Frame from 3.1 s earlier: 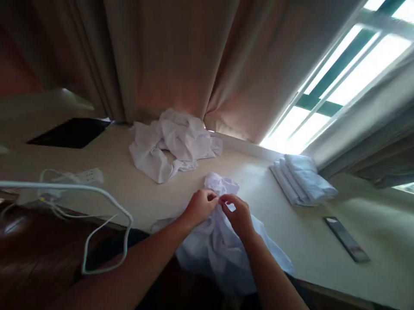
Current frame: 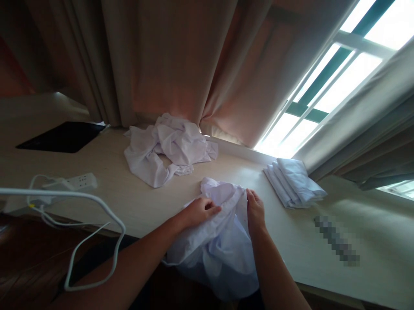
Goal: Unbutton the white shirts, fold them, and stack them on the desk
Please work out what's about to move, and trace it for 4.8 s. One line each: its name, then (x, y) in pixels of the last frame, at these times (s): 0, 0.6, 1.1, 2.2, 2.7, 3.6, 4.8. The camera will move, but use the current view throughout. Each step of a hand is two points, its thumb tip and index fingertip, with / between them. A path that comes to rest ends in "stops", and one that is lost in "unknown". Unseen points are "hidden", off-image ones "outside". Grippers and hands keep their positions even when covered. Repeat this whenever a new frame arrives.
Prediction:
white button-up shirt: (221, 235) (217, 236) (214, 234) (204, 240) (208, 238) stops
left hand: (221, 208)/(214, 215) (216, 199)/(211, 205) (216, 200)/(212, 205) (209, 203)/(202, 210) (214, 200)/(208, 209) (216, 203)/(211, 211) (214, 204)/(212, 212)
right hand: (249, 190)/(244, 195) (241, 218)/(249, 218) (237, 216)/(239, 220) (214, 213)/(214, 209) (218, 211)/(216, 207) (219, 210)/(219, 210) (218, 210)/(216, 209)

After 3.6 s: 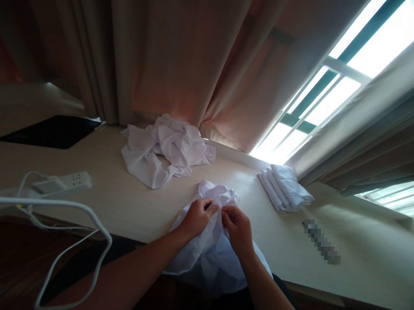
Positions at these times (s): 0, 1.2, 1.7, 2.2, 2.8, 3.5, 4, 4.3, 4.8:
left hand: (220, 205)/(215, 213) (218, 206)/(215, 213) (219, 205)/(218, 212) (218, 205)/(218, 212) (218, 208)/(213, 217) (220, 208)/(219, 215) (221, 210)/(219, 215) (222, 213)/(220, 216) (222, 217)/(220, 218)

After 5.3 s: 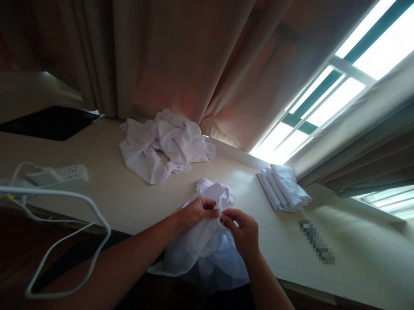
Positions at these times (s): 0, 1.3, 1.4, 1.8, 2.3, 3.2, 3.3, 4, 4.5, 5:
left hand: (222, 214)/(216, 215) (220, 212)/(219, 213) (220, 212)/(217, 213) (218, 210)/(212, 218) (216, 209)/(212, 216) (213, 212)/(210, 218) stops
right hand: (224, 217)/(223, 215) (223, 215)/(220, 213) (223, 215)/(220, 213) (220, 215)/(217, 212) (218, 214)/(216, 212) (217, 217)/(213, 214) stops

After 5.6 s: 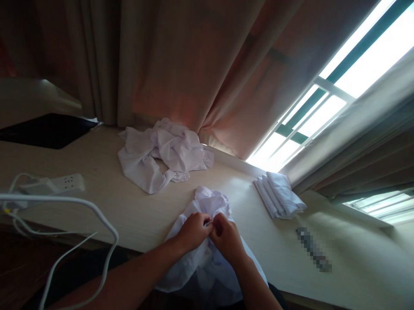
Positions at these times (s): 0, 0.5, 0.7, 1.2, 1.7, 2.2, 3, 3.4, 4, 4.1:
white button-up shirt: (208, 250) (209, 247) (211, 246) (227, 239) (229, 240) (225, 240) (229, 239) (238, 240) (233, 242) (231, 248)
left hand: (213, 224)/(210, 231) (215, 217)/(211, 223) (217, 214)/(212, 220) (230, 215)/(224, 223) (230, 214)/(220, 223) (227, 211)/(219, 222) (228, 218)/(220, 222) (235, 234)/(228, 229) (232, 231)/(222, 237) (230, 229)/(221, 235)
right hand: (215, 230)/(214, 228) (219, 222)/(221, 221) (220, 218)/(222, 230) (232, 220)/(235, 229) (234, 218)/(238, 229) (232, 216)/(234, 228) (239, 213)/(242, 225) (253, 208)/(249, 218) (251, 205)/(246, 217) (256, 206)/(248, 215)

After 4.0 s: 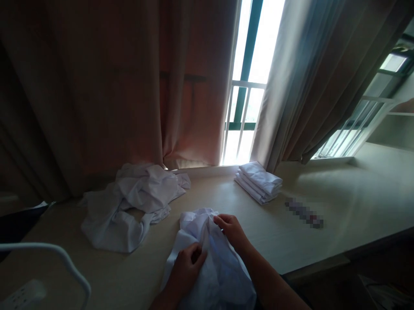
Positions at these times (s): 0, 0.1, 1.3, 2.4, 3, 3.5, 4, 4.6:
white button-up shirt: (210, 260) (211, 267) (203, 265) (202, 270) stops
left hand: (208, 249)/(202, 260) (206, 249)/(202, 258) (202, 241)/(201, 246) (201, 243)/(202, 249) (200, 243)/(200, 251) (200, 245)/(201, 252) stops
right hand: (215, 216)/(217, 227) (220, 213)/(220, 224) (206, 242)/(209, 244) (205, 247)/(204, 245) (206, 246)/(204, 244) (205, 248)/(202, 247) stops

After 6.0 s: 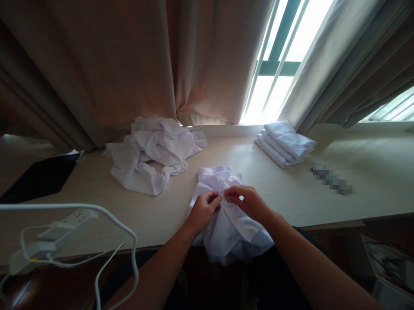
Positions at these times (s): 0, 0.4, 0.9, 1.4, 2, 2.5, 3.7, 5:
white button-up shirt: (226, 217) (225, 217) (225, 217) (225, 217) (227, 216) (228, 216) (230, 214) (235, 202)
left hand: (223, 197)/(223, 202) (224, 199)/(222, 203) (223, 200)/(221, 205) (223, 201)/(220, 206) (225, 200)/(224, 205) (227, 200)/(225, 207) (217, 190)/(216, 199) unknown
right hand: (228, 198)/(225, 197) (228, 199)/(225, 197) (228, 200)/(224, 198) (228, 204)/(224, 201) (228, 201)/(229, 202) (227, 199)/(229, 204) (235, 196)/(237, 200) (207, 216)/(205, 212)

